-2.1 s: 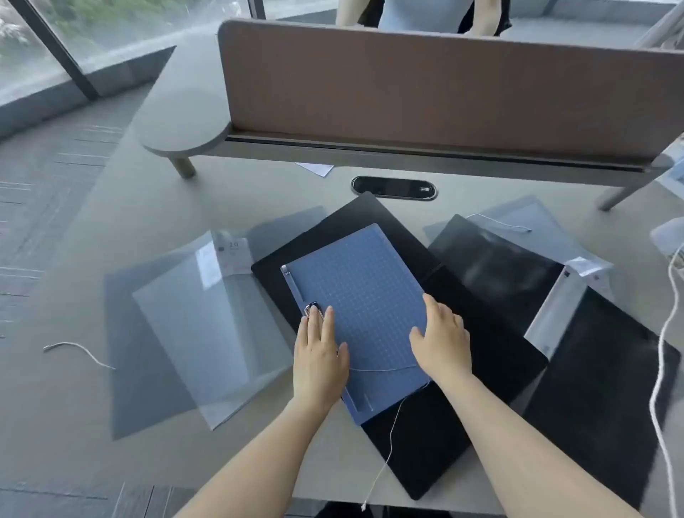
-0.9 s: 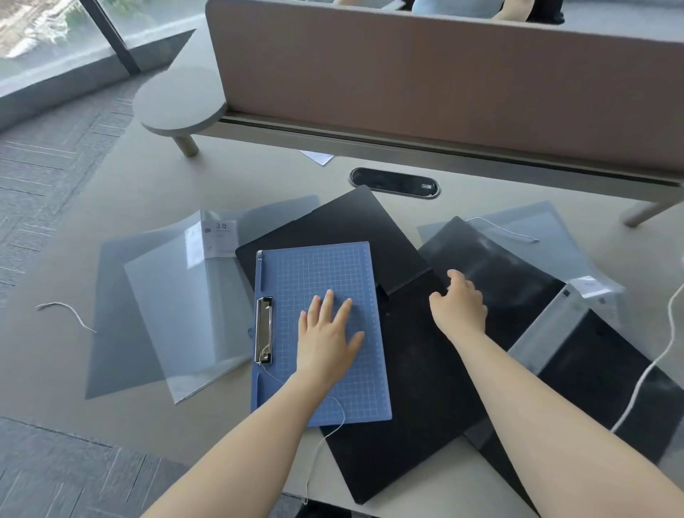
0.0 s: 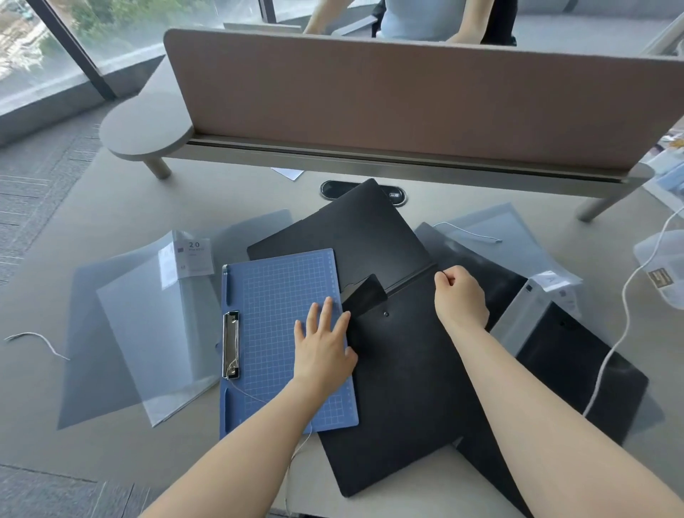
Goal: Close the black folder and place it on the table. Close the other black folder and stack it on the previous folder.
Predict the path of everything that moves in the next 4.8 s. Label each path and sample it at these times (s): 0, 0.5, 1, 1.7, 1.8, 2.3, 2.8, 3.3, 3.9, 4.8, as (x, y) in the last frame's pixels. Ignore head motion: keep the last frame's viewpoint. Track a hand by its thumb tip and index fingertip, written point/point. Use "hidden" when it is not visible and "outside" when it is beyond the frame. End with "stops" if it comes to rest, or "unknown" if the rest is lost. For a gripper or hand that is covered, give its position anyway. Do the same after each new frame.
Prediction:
blue clipboard folder: (286, 344) (294, 348) (282, 359) (282, 359) (282, 359) (282, 359) hidden hidden hidden hidden
plain black folder: (379, 326) (428, 330) (496, 320) (483, 314) (441, 307) (323, 311) (280, 347) (276, 348) (280, 350) (278, 343)
left hand: (350, 344)/(346, 308) (350, 340)/(362, 315) (440, 305)/(411, 239) (419, 260)/(417, 242) (398, 262)/(396, 245) (276, 264)/(278, 262) (226, 309)/(227, 305) (230, 323)/(215, 313) (233, 323)/(203, 306) (444, 335)/(433, 299)
right hand: (447, 275)/(440, 283) (488, 264)/(477, 275) (525, 213)/(512, 226) (460, 152)/(453, 160) (440, 167)/(443, 144) (401, 252)/(425, 230) (347, 317)/(346, 313) (330, 322)/(337, 308) (331, 322)/(342, 305) (500, 307)/(513, 281)

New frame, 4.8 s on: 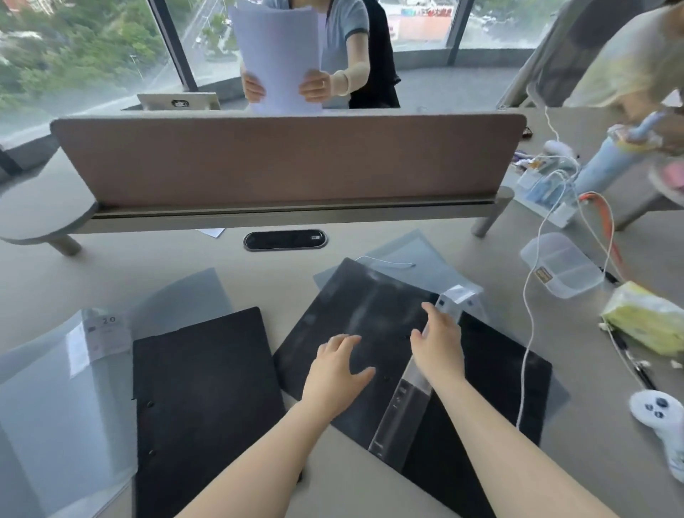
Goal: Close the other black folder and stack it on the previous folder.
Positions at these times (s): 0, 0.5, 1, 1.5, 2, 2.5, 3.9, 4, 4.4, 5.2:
black folder with gray spine: (415, 382) (415, 382) (426, 373) (413, 378) (409, 381) (382, 366) (225, 401) (226, 409) (219, 411) (228, 412)
left hand: (372, 365)/(359, 332) (423, 381)/(401, 332) (418, 385)/(397, 336) (393, 387)/(375, 340) (390, 394)/(370, 343) (401, 341)/(361, 283) (136, 372)/(147, 362) (139, 391)/(149, 371) (149, 403)/(135, 378) (159, 429)/(161, 409)
right hand: (418, 328)/(425, 302) (454, 311)/(460, 293) (452, 298)/(457, 304) (440, 305)/(442, 312) (434, 299)/(437, 306) (397, 256)/(412, 263) (278, 357)/(273, 360) (277, 366)/(272, 363) (271, 374)/(272, 370) (291, 384)/(301, 375)

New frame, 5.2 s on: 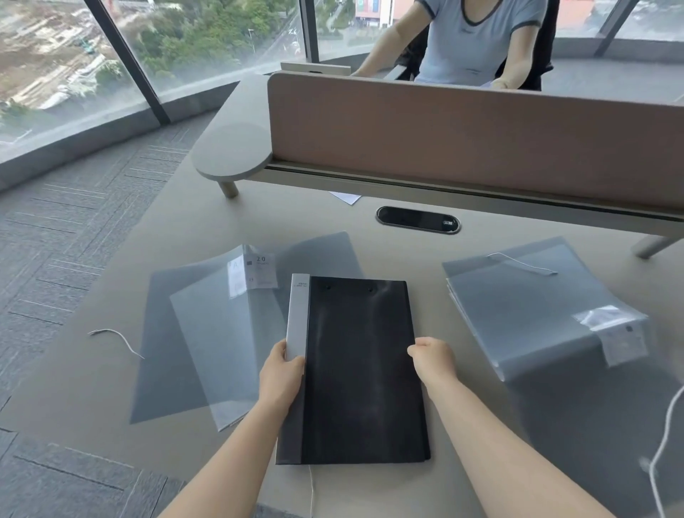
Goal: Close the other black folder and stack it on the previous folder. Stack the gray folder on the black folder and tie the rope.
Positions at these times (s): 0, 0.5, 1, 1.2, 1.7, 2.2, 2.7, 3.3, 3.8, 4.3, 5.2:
black folder with gray spine: (353, 366) (398, 377) (400, 369) stops
translucent gray folder with string: (566, 350) (566, 350) (566, 350) (566, 350) (566, 350) (566, 350) (585, 348) (630, 314) (629, 251) (475, 298) (404, 376)
left hand: (299, 362)/(300, 346) (346, 367)/(346, 347) (392, 342)/(383, 314) (471, 342)/(468, 319) (556, 363)/(539, 324) (561, 366)/(548, 324) (565, 361)/(549, 319) (609, 313)/(602, 281) (582, 247)/(569, 259) (439, 269)/(440, 267) (358, 342)/(350, 354)
right hand: (416, 357)/(421, 352) (463, 372)/(461, 360) (518, 365)/(508, 351) (565, 363)/(560, 344) (638, 349)/(645, 326) (642, 333)/(661, 322) (661, 314)/(654, 315) outside outside (560, 269)/(556, 258) (468, 365)/(467, 372)

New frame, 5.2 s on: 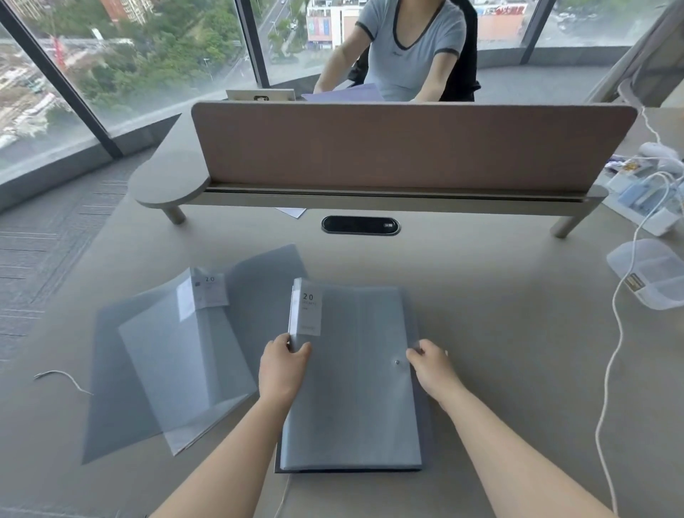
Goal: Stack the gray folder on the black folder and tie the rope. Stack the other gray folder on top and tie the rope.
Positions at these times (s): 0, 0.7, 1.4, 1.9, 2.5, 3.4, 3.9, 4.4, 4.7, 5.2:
left hand: (304, 347)/(296, 359) (304, 348)/(291, 336) (387, 392)/(383, 345) (387, 390)/(386, 345) (387, 390)/(379, 341) (388, 391)/(376, 339) (386, 393)/(377, 340) (387, 394)/(378, 341) (376, 389)/(366, 344) (297, 370)/(276, 347)
right hand: (410, 354)/(409, 361) (408, 357)/(409, 368) (406, 361)/(415, 376) (429, 395)/(431, 403) (393, 350)/(395, 361) (408, 375)/(409, 384) (398, 342)/(400, 348) (401, 340)/(403, 334) (414, 341)/(407, 342) (362, 325)/(356, 331)

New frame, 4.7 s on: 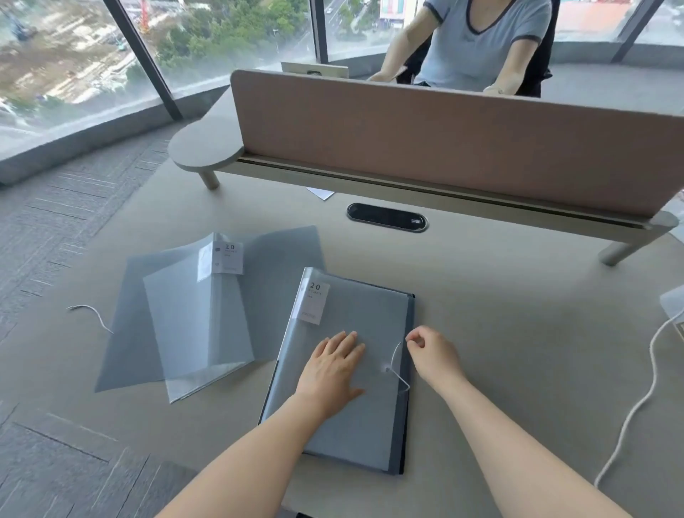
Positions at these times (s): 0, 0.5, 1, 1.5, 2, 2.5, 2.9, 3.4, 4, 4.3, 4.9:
translucent gray folder with string: (212, 310) (212, 310) (212, 310) (212, 310) (212, 310) (197, 306) (178, 291) (165, 245) (175, 221) (216, 236) (338, 295)
left hand: (365, 383)/(364, 337) (290, 348)/(274, 322) (234, 323)/(216, 302) (228, 310)/(196, 285) (224, 299)/(196, 278) (209, 296)/(180, 280) (175, 281)/(144, 270) (117, 239)/(93, 229) (95, 207)/(97, 227) (145, 216)/(147, 237) (289, 253)/(276, 270)
right hand: (414, 343)/(407, 342) (362, 317)/(354, 321) (318, 272)/(317, 263) (313, 259)/(319, 262) (315, 255)/(321, 257) (296, 241)/(288, 237) (261, 218)/(252, 216) (235, 193)/(226, 187) (255, 178)/(245, 169) (296, 193)/(290, 185) (414, 273)/(413, 280)

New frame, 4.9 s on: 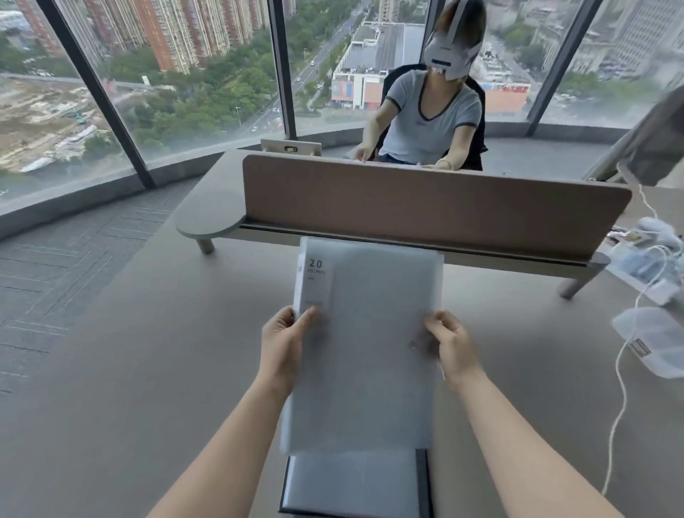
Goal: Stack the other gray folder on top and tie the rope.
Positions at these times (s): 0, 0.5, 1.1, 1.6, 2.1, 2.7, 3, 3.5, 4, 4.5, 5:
translucent gray folder with string: (366, 344) (375, 400) (361, 415) stops
left hand: (319, 309)/(309, 325) (346, 344)/(339, 359) (324, 364)/(315, 380) (330, 373)/(319, 373) (399, 415)/(399, 384) (397, 434)/(403, 388) (399, 433)/(403, 389) (398, 430)/(395, 379) stops
right hand: (425, 320)/(428, 325) (433, 390)/(426, 386) (413, 412)/(419, 417) (414, 410)/(429, 424) (414, 408)/(429, 425) (441, 432)/(447, 439) (429, 403)/(424, 406) (400, 388)/(402, 397) (397, 405)/(396, 409) (424, 417)/(426, 425) (407, 384)/(411, 390)

